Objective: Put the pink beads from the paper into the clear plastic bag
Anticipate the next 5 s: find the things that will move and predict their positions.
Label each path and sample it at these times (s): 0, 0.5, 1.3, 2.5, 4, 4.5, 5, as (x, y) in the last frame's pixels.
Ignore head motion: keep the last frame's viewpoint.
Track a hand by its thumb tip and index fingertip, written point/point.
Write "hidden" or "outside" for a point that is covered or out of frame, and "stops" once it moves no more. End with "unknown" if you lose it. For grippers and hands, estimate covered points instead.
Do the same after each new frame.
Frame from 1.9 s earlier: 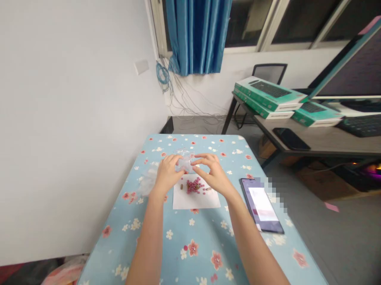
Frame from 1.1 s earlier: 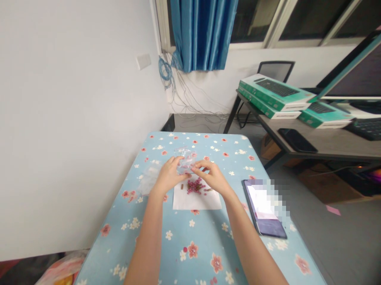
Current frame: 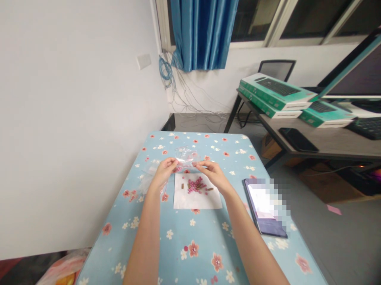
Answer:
clear plastic bag: (186, 165) (186, 167) (189, 168) (193, 169) (189, 168) (160, 179) (157, 180)
left hand: (180, 161)/(179, 165) (177, 164)/(178, 167) (182, 164)/(184, 166) (191, 165)/(193, 166) (180, 160)/(181, 161) (156, 156)/(153, 150) (158, 166)/(158, 160)
right hand: (196, 166)/(193, 168) (197, 168)/(200, 170) (197, 173)/(197, 174) (199, 178)/(199, 177) (199, 166)/(201, 168) (175, 166)/(177, 161) (167, 166)/(168, 163)

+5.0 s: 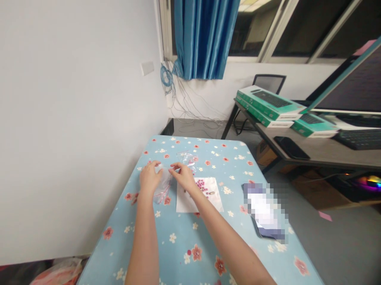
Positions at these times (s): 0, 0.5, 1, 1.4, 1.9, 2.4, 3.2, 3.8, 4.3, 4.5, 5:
clear plastic bag: (188, 161) (188, 161) (188, 161) (188, 161) (188, 161) (188, 161) (194, 162) (202, 169) (203, 168) stops
left hand: (161, 169)/(161, 163) (191, 174)/(193, 172) (191, 175)/(193, 176) (190, 179)/(192, 181) (189, 183)/(192, 186) (186, 173)/(184, 162) (189, 170)/(189, 167) (196, 168)/(197, 169) (196, 170)/(198, 172) (195, 170)/(197, 170) (192, 167)/(193, 169)
right hand: (170, 170)/(170, 167) (197, 176)/(196, 175) (194, 175)/(195, 175) (197, 180)/(197, 182) (195, 185)/(196, 187) (200, 168)/(201, 160) (198, 158)/(201, 150) (203, 168)/(201, 168) (206, 166)/(202, 166) (206, 166)/(201, 165) (202, 164)/(203, 164)

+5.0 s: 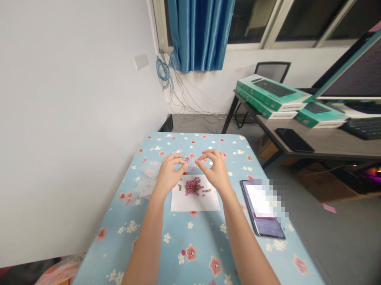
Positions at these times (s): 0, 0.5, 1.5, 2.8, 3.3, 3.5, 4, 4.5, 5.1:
left hand: (186, 165)/(187, 167) (191, 168)/(190, 169) (185, 167)/(185, 166) (204, 181)/(197, 162) (194, 175)/(192, 159) (190, 175)/(189, 160) (179, 171)/(181, 156) (180, 167)/(174, 151) (180, 160)/(179, 152)
right hand: (196, 161)/(197, 161) (193, 164)/(192, 167) (198, 167)/(197, 173) (201, 168)/(200, 166) (199, 170)/(190, 168) (200, 170)/(190, 163) (196, 167)/(200, 158) (196, 164)/(199, 158) (196, 163)/(191, 158)

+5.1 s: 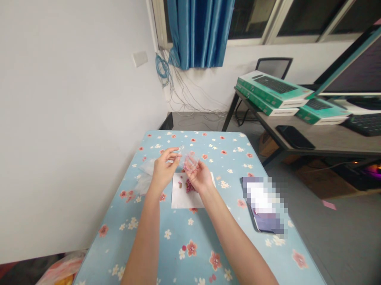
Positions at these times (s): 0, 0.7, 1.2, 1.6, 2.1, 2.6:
clear plastic bag: (186, 160) (188, 161) (188, 163) (189, 164) (188, 162) (179, 155)
left hand: (180, 158)/(179, 150) (182, 156)/(183, 150) (186, 162)/(186, 149) (184, 159)/(187, 149) (184, 159)/(183, 147) (170, 150)/(167, 141)
right hand: (196, 161)/(191, 155) (194, 164)/(188, 159) (192, 163)/(189, 158) (192, 165)/(191, 163) (191, 165)/(193, 164) (186, 170)/(195, 180)

